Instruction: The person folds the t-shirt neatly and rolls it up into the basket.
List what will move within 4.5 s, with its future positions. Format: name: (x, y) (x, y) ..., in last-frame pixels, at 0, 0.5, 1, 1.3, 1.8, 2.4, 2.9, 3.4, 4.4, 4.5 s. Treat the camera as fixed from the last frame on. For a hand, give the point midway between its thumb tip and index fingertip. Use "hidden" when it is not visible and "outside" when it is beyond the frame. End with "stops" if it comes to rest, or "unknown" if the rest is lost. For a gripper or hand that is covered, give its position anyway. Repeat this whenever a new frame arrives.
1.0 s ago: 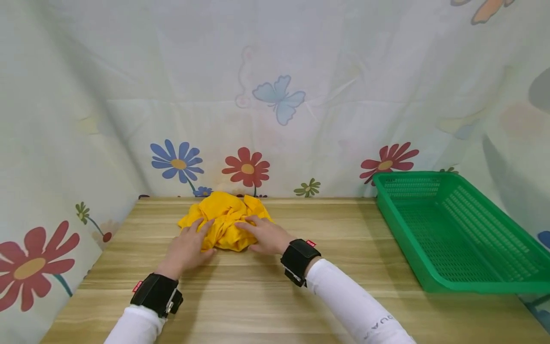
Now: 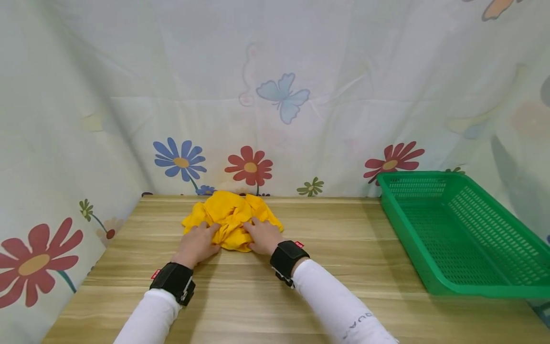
yellow t-shirt: (231, 218) (251, 224) (269, 230) (279, 235) (296, 242) (301, 245) (297, 251) (291, 251) (296, 245) (296, 243)
left hand: (227, 235) (248, 242) (265, 249) (274, 253) (290, 263) (294, 266) (281, 247) (273, 245) (257, 228) (253, 222)
right hand: (251, 236) (272, 243) (290, 251) (301, 257) (320, 268) (324, 270) (314, 236) (310, 235) (325, 211) (329, 204)

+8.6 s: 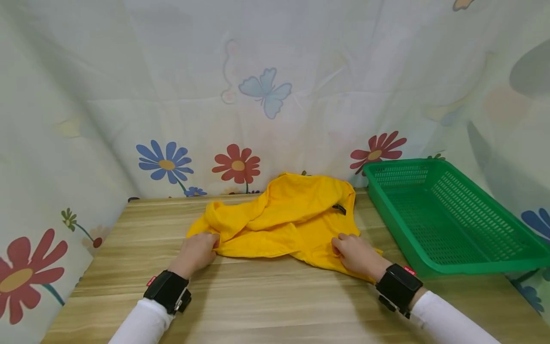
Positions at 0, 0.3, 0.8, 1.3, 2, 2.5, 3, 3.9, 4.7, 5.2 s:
yellow t-shirt: (285, 221) (285, 230) (288, 243) (289, 249) (288, 249) (289, 248) (287, 248) (278, 244) stops
left hand: (219, 248) (220, 262) (220, 281) (226, 279) (237, 263) (234, 254) (230, 239) (216, 192) (218, 191) (234, 212)
right hand: (340, 251) (346, 256) (355, 270) (348, 266) (330, 227) (330, 230) (330, 230) (329, 230) (326, 228) (326, 233)

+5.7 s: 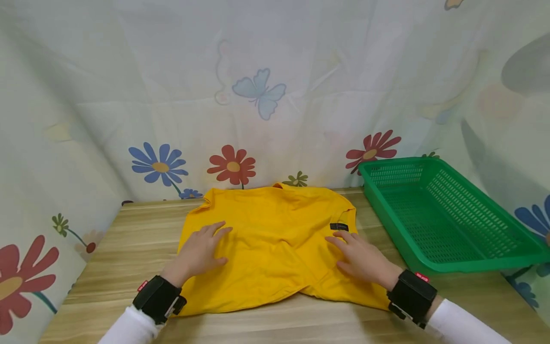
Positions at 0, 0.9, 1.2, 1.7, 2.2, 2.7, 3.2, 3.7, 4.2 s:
left hand: (236, 243) (213, 297) (209, 306) (202, 308) (193, 306) (185, 300) (181, 282) (184, 268) (190, 259)
right hand: (335, 248) (350, 272) (357, 279) (361, 285) (373, 284) (388, 285) (372, 258) (343, 219) (322, 202)

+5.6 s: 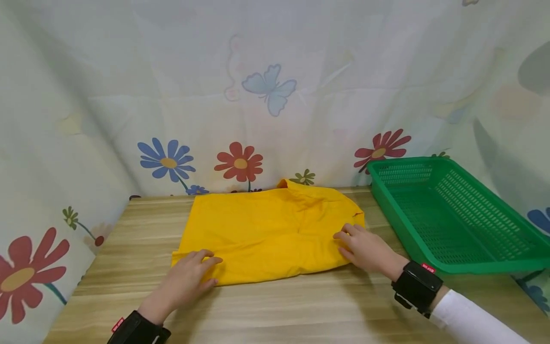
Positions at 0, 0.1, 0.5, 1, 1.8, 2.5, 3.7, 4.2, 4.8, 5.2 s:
yellow t-shirt: (273, 237) (274, 236) (276, 237) (278, 243) (285, 256) (284, 256) (279, 259) stops
left hand: (226, 268) (225, 267) (224, 266) (224, 273) (227, 291) (228, 265) (228, 215) stops
right hand: (339, 242) (342, 245) (343, 252) (349, 261) (359, 280) (346, 248) (326, 195) (323, 197) stops

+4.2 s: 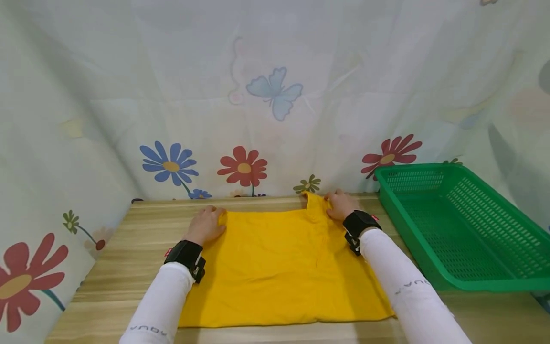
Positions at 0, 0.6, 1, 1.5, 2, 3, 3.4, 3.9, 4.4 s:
yellow t-shirt: (284, 267) (284, 266) (284, 266) (285, 264) (284, 264) (281, 281) stops
left hand: (231, 217) (231, 219) (231, 220) (229, 218) (224, 221) (218, 259) (219, 251) (216, 263) (209, 269)
right hand: (329, 203) (327, 205) (329, 205) (336, 200) (343, 208) (351, 261) (350, 247) (337, 257) (338, 260)

